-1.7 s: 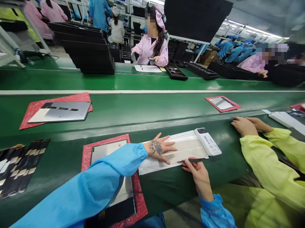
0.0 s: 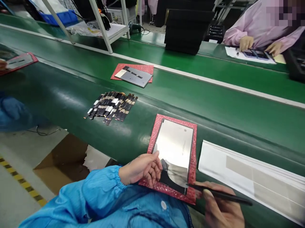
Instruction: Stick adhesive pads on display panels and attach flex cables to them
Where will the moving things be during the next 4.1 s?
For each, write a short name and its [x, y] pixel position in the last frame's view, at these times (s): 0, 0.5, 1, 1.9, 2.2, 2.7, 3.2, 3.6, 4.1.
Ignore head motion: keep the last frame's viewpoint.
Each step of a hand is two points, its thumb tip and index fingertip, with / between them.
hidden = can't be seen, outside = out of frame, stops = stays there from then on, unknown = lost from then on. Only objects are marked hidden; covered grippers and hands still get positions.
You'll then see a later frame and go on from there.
black tweezers: [222, 194] [220, 193] [221, 202] [209, 205] stops
gray adhesive pad: [174, 173] [177, 172] [178, 174] [177, 180] [177, 180] [178, 180] [178, 181] [178, 181] [176, 180]
left hand: [164, 153]/[161, 169] [167, 169]/[159, 168] [164, 167]/[160, 175] [164, 177]/[159, 182] [164, 177]/[159, 181] [164, 177]/[157, 181] [164, 177]/[157, 181] [162, 177]/[157, 181] [161, 175]/[154, 174]
right hand: [202, 188]/[209, 187] [204, 187]/[210, 188] [202, 191]/[207, 192] [195, 197]/[195, 195] [195, 197]/[194, 194] [195, 197]/[196, 195] stops

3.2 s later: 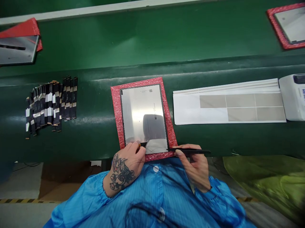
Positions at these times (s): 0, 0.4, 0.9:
left hand: [143, 150]/[141, 155] [142, 150]/[141, 155] [141, 149]/[135, 151]

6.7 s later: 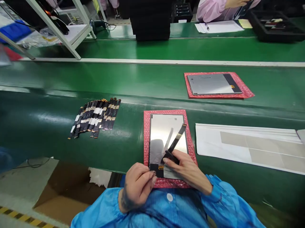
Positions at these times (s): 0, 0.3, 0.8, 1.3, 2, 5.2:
black tweezers: [173, 157] [171, 158] [168, 159] [165, 159] [166, 160] hidden
black flex cable: [175, 141] [171, 142] [167, 142] [163, 139] [166, 141] [120, 53]
silver display panel: [213, 84] [213, 84] [213, 84] [213, 84] [213, 84] [176, 126]
red bubble wrap sleeve: [217, 85] [217, 85] [217, 85] [217, 85] [217, 85] [176, 132]
left hand: [155, 176]/[158, 170] [160, 172]/[163, 167] [157, 173]/[161, 171] [157, 174]/[160, 172] [158, 176]/[162, 171] [166, 128]/[165, 128]
right hand: [164, 157]/[163, 160] [165, 158]/[162, 161] [164, 159]/[164, 165] stops

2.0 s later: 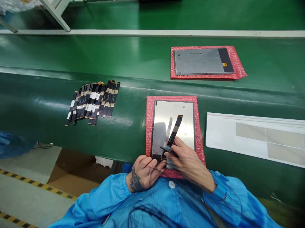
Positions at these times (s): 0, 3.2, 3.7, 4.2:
silver display panel: [203, 61] [183, 114] [175, 134] [175, 134]
red bubble wrap sleeve: [207, 62] [182, 121] [176, 139] [176, 139]
left hand: [160, 167]/[165, 162] [173, 117]/[171, 117] [150, 142]/[145, 147] [252, 157]/[262, 142]

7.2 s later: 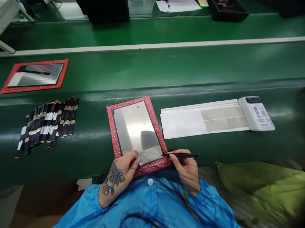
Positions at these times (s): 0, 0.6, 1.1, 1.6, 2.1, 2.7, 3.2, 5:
gray adhesive pad: [150, 155] [151, 154] [151, 154] [150, 153] [150, 153] [150, 153] [149, 153] [129, 157]
left hand: [139, 158]/[137, 165] [139, 158]/[137, 165] [139, 158]/[137, 166] [139, 157]/[137, 165] [139, 157]/[137, 164] [140, 157]/[137, 165] [140, 157]/[134, 165] [129, 166]/[134, 156]

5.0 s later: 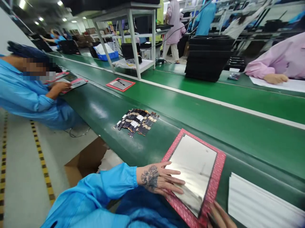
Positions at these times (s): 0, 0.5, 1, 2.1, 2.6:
black tweezers: hidden hidden [220, 223] [197, 175] [185, 177]
black flex cable: hidden hidden hidden [191, 162] [194, 170]
left hand: [170, 200]/[181, 195] [134, 124]/[135, 124] [134, 125]/[134, 129] [195, 171]/[182, 175] [169, 182]/[175, 181]

